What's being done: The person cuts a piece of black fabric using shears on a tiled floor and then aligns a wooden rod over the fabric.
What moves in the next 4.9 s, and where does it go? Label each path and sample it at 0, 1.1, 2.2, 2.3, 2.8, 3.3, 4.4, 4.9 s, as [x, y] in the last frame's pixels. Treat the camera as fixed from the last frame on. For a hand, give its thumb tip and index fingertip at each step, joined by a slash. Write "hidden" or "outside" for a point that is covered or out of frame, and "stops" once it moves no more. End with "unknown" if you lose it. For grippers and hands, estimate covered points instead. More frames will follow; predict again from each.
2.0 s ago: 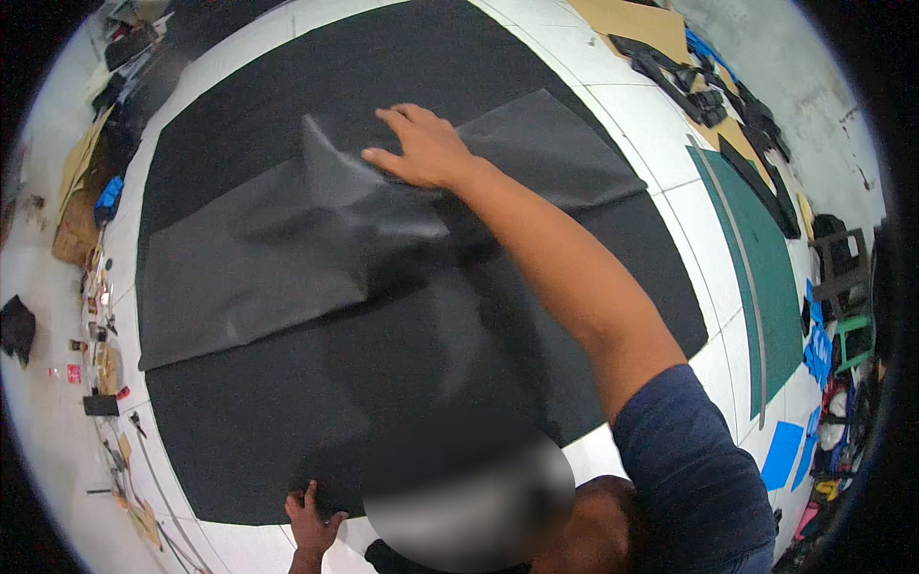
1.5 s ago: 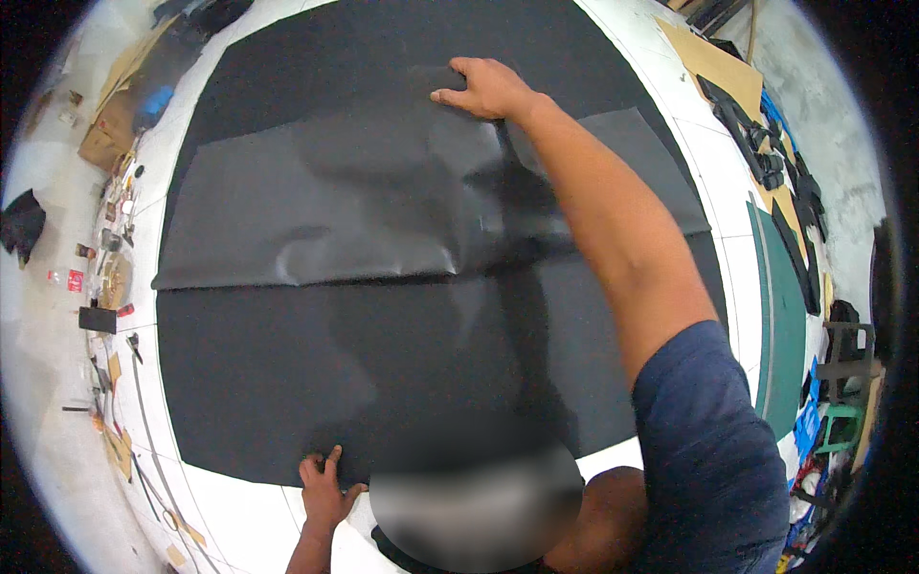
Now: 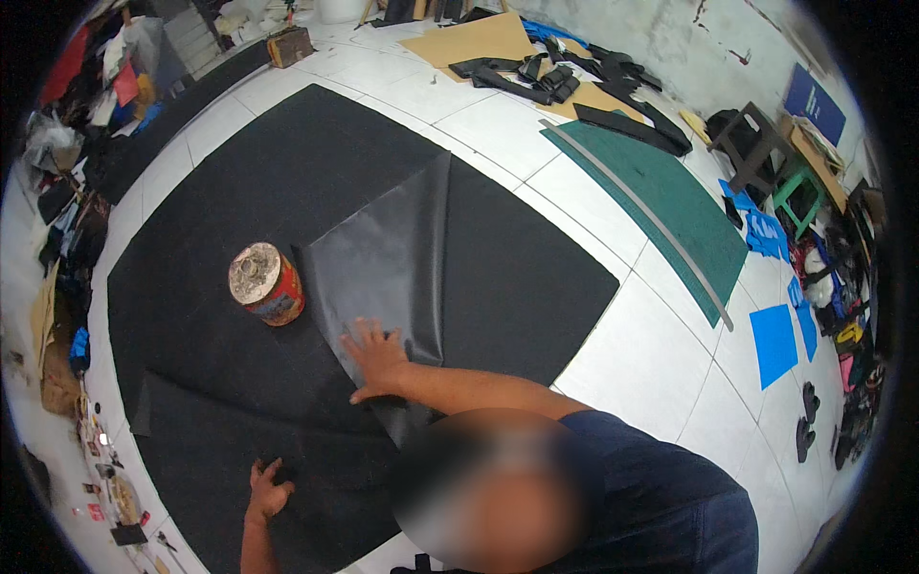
black fabric sheet: [330, 287] [332, 325] [354, 311] [355, 313] [343, 315] [353, 319] [319, 344] [267, 383]
left hand: [290, 487]/[273, 460] [304, 469]/[262, 461] [271, 471]/[244, 481] [254, 475]/[242, 488] [274, 536]/[281, 531] [309, 560]/[320, 563] [307, 562]/[316, 559] outside
right hand: [360, 393]/[351, 337] [545, 232]/[538, 245] [593, 308]/[594, 317] [594, 299]/[598, 311] [598, 294]/[608, 304] [600, 291]/[605, 306] [537, 327]/[549, 307] [505, 401]/[496, 364]

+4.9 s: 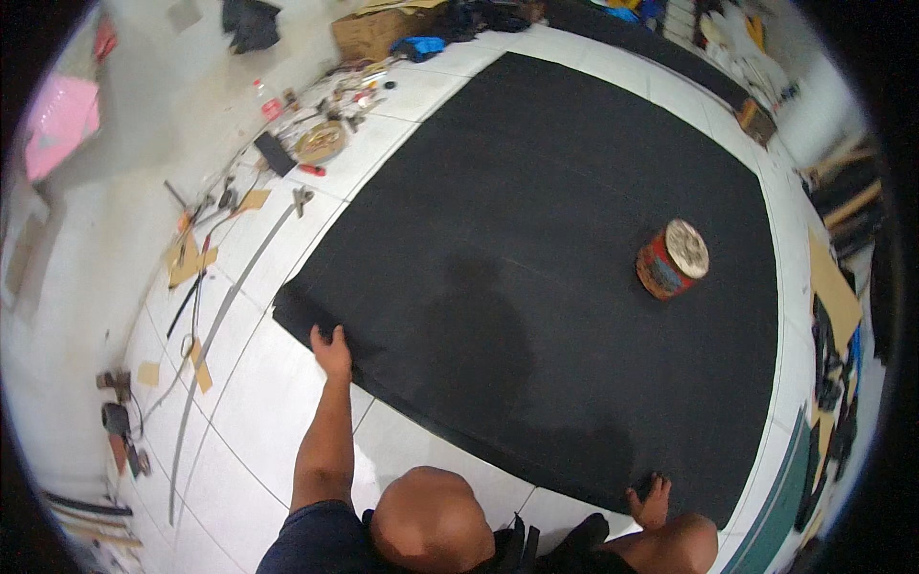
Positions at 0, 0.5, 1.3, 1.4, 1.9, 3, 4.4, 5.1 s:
black fabric sheet: [553, 273] [517, 247] [513, 261] [515, 262] [520, 262] [575, 258] stops
left hand: [337, 328]/[317, 323] [390, 338]/[397, 326] [339, 331]/[334, 339] [336, 333]/[333, 343] [326, 331]/[324, 339] [362, 325]/[336, 308] [538, 502]/[527, 490] [811, 430]/[752, 406]
right hand: [630, 495]/[657, 473] [635, 491]/[669, 472] [634, 491]/[673, 474] [633, 490]/[672, 473] [636, 490]/[673, 473] [621, 487]/[654, 472] outside unknown

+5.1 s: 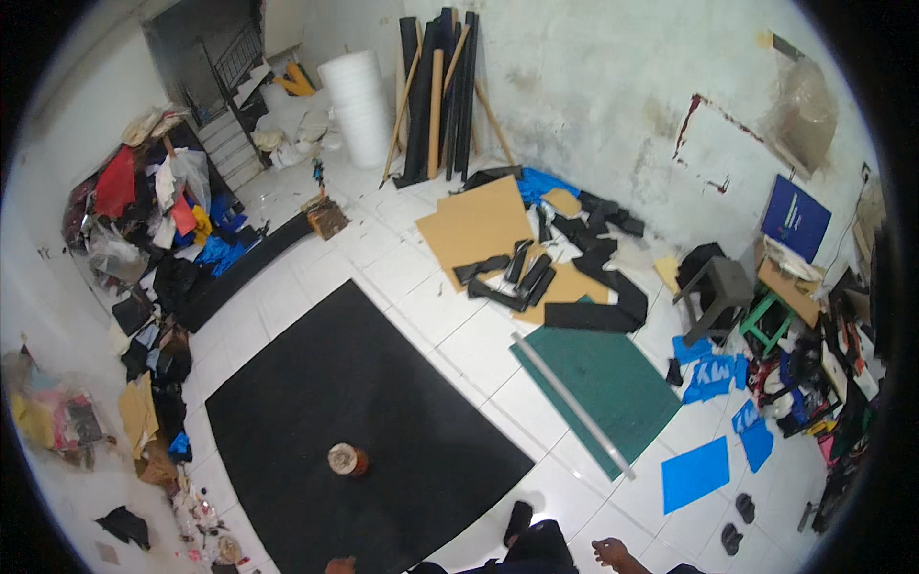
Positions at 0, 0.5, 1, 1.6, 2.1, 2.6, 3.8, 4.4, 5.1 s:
long wooden rod: hidden hidden hidden [413, 56] [413, 56] [413, 56] [353, 50] [307, 173] [322, 271]
left hand: [356, 557]/[349, 558] [425, 484]/[417, 492] [419, 232]/[415, 237] [371, 257]/[369, 269] [331, 167]/[330, 176] [343, 157]/[342, 167] [358, 150]/[355, 157] [328, 149]/[328, 159] [413, 198]/[414, 205]
right hand: [594, 543]/[596, 550] [618, 440]/[617, 439] [577, 314]/[579, 321] [513, 194]/[516, 193] [415, 156]/[419, 162] [405, 118]/[407, 122] [359, 38]/[358, 38] [338, 141]/[324, 154] [340, 239]/[337, 243]

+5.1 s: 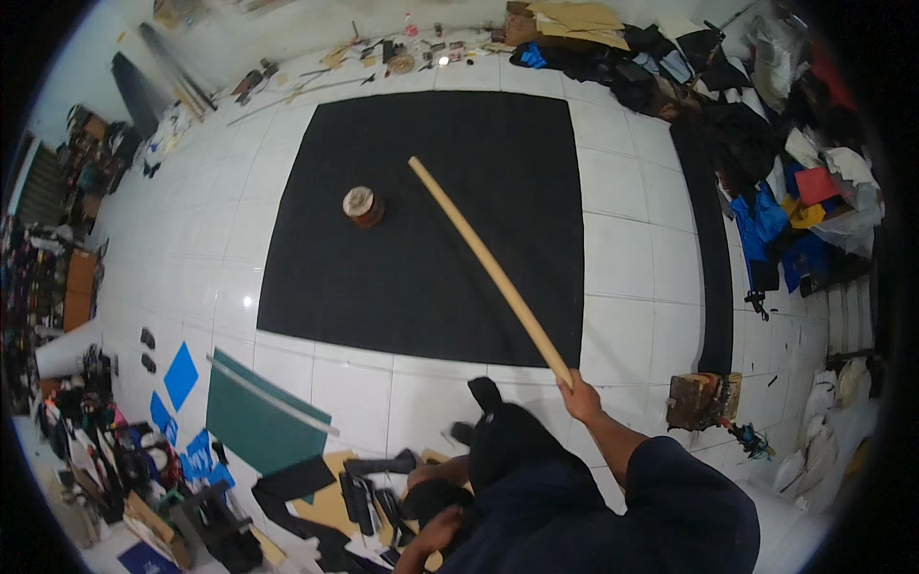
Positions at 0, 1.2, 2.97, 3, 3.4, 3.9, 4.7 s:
long wooden rod: [524, 316] [544, 250] [548, 265] [540, 261] [492, 299] [413, 319] [405, 346]
left hand: [463, 523]/[466, 514] [420, 313]/[404, 299] [420, 311]/[403, 297] [419, 311]/[403, 298] [390, 320]/[384, 306] [360, 351]/[344, 340] [308, 352]/[303, 353]
right hand: [560, 381]/[570, 375] [543, 270]/[551, 259] [560, 312]/[571, 299] [556, 317]/[567, 304] [558, 358]/[559, 340] [463, 334]/[454, 320] [442, 352]/[432, 343]

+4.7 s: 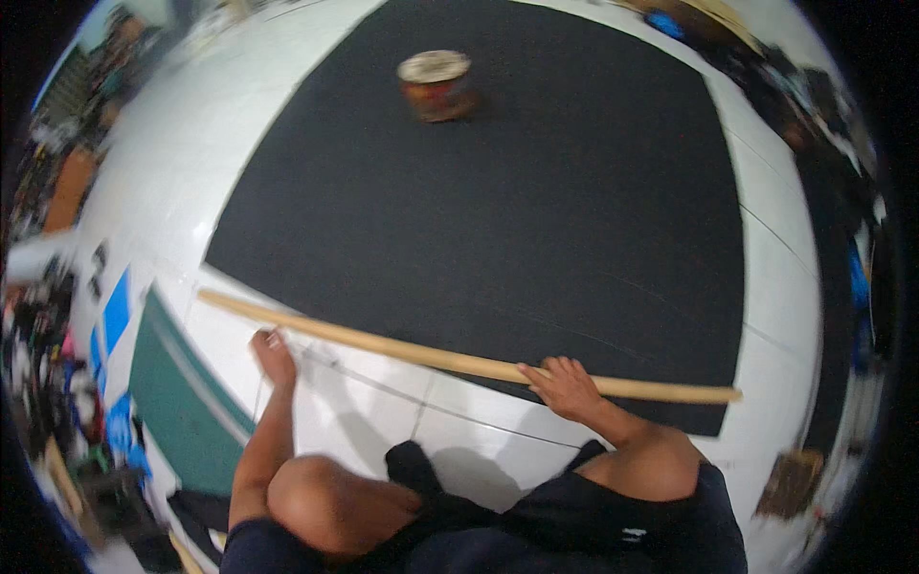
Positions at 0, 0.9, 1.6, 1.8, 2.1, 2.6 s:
long wooden rod: [467, 364] [517, 178] [474, 165] [467, 116] [529, 80] [562, 72]
left hand: [276, 331]/[267, 330] [418, 216]/[386, 203] [429, 233]/[396, 215] [418, 239]/[387, 220] [389, 160]/[370, 157] unknown
right hand: [539, 390]/[522, 367] [578, 198]/[562, 175] [562, 177]/[554, 155] [562, 135]/[554, 108] [575, 105]/[572, 88] [596, 99]/[600, 90]

